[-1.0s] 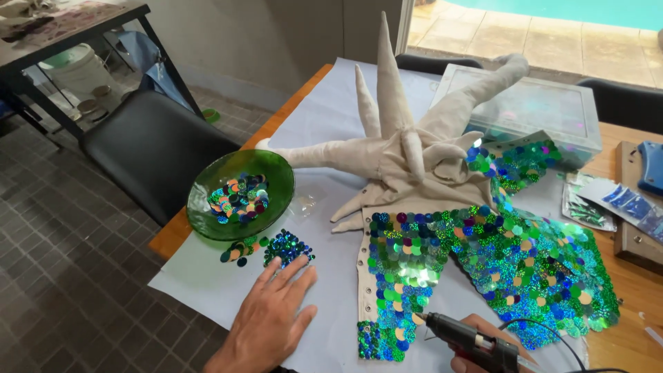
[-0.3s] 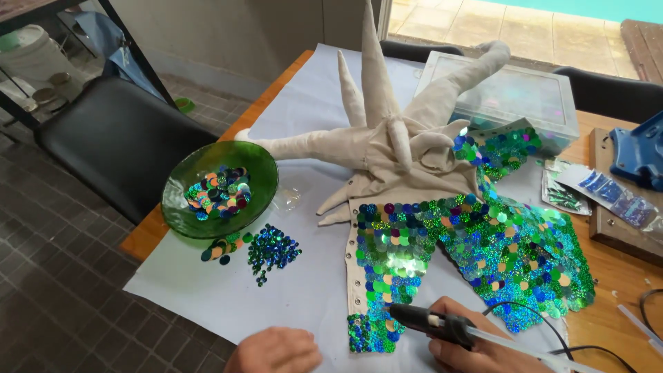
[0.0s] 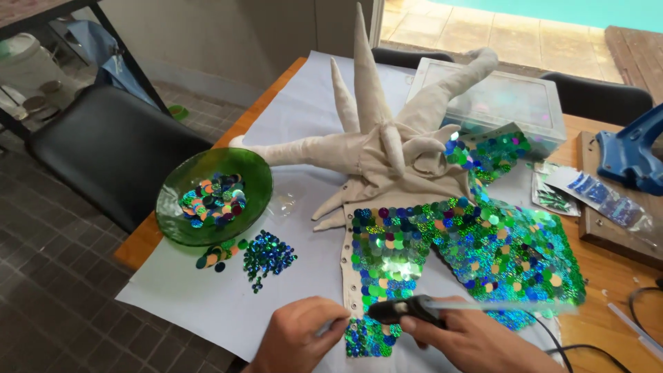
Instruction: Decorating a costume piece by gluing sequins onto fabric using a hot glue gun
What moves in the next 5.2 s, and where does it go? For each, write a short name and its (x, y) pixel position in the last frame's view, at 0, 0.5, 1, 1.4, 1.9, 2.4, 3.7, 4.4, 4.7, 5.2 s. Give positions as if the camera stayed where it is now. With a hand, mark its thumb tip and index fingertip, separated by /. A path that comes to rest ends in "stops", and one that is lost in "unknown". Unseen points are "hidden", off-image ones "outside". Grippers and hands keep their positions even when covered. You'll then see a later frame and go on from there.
black hot glue gun: (407, 311) (398, 306) (392, 304) (390, 302) (413, 300) (422, 301) (430, 295) (429, 295) (429, 295) (424, 299)
small blue-green sequin: (349, 319) (361, 306) (359, 307) (358, 306) hidden hidden (356, 323) stops
small blue-green sequin: hidden hidden hidden hidden hidden hidden hidden hidden (295, 256) (308, 287)
left hand: (348, 321)/(348, 315) (358, 317)/(358, 300) (357, 315)/(356, 300) (357, 312)/(357, 299) (357, 314)/(361, 293) (359, 317)/(367, 293) (331, 325)/(355, 303) (292, 264)/(293, 255) (291, 256)/(294, 256) (309, 282)/(309, 283)
right hand: (403, 321)/(423, 347) (388, 310)/(425, 328) (380, 309)/(415, 330) (377, 309)/(416, 331) (404, 297)/(427, 342) (415, 295)/(431, 346) (433, 288)/(423, 336) (433, 313)/(423, 315) (428, 294)/(435, 321) (420, 298)/(425, 338)

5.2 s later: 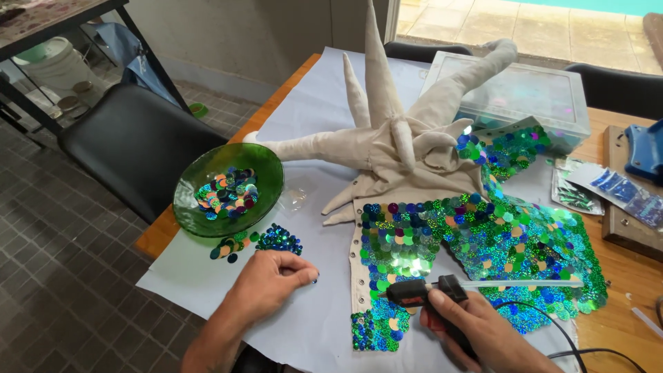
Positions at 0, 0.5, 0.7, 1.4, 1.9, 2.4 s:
black hot glue gun: (431, 295) (398, 301) (395, 300) (400, 298) (421, 296) (435, 295)
small blue-green sequin: (315, 281) (358, 311) (359, 311) (363, 311) (365, 306) hidden
left hand: (316, 275)/(316, 277) (356, 309)/(354, 310) (357, 307)/(355, 308) (361, 309)/(362, 309) (363, 308)/(365, 298) (342, 306)/(364, 303)
right hand: (426, 295)/(431, 335) (393, 303)/(411, 331) (388, 304)/(416, 328) (393, 300)/(422, 328) (414, 296)/(433, 333) (436, 292)/(433, 331)

